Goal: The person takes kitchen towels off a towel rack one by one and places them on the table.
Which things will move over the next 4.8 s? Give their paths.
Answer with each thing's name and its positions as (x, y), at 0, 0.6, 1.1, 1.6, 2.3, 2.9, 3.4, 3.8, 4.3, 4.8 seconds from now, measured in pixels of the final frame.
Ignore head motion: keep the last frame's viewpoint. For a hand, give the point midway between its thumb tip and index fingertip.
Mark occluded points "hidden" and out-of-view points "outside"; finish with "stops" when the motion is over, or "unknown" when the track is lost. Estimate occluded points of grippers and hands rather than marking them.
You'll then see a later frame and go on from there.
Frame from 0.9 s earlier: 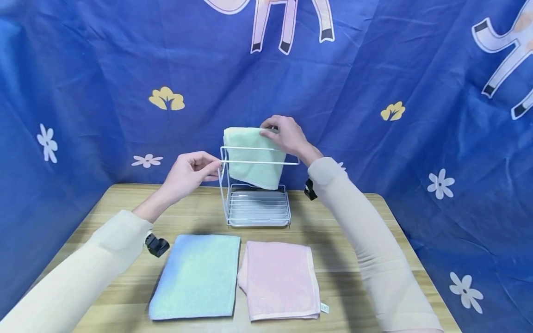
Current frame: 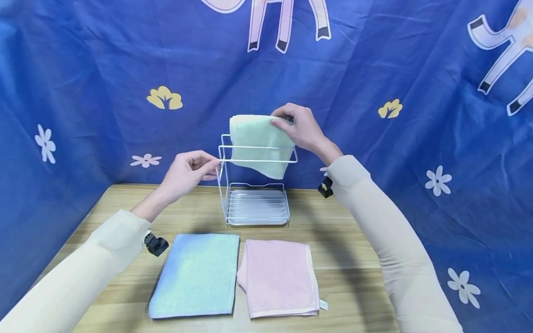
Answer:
light green towel: (261, 144) (268, 136) (278, 131) (286, 132) (302, 138) (322, 148) (335, 154) (341, 165) (349, 200) (358, 230)
right hand: (256, 119) (268, 117) (283, 116) (295, 118) (317, 122) (338, 129) (355, 134) (359, 144) (355, 176) (361, 207)

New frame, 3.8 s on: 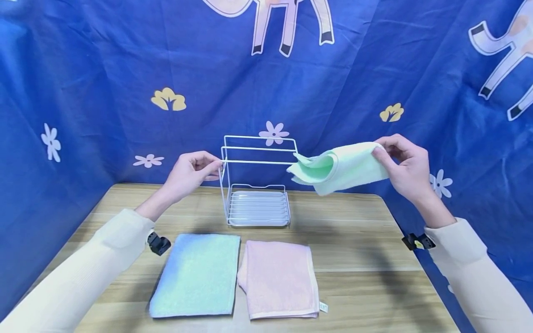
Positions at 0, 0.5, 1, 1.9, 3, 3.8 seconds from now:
light green towel: (343, 167) (351, 202) (360, 232) (370, 268) (370, 294) (359, 289)
right hand: (362, 147) (357, 178) (363, 209) (372, 247) (369, 269) (345, 252)

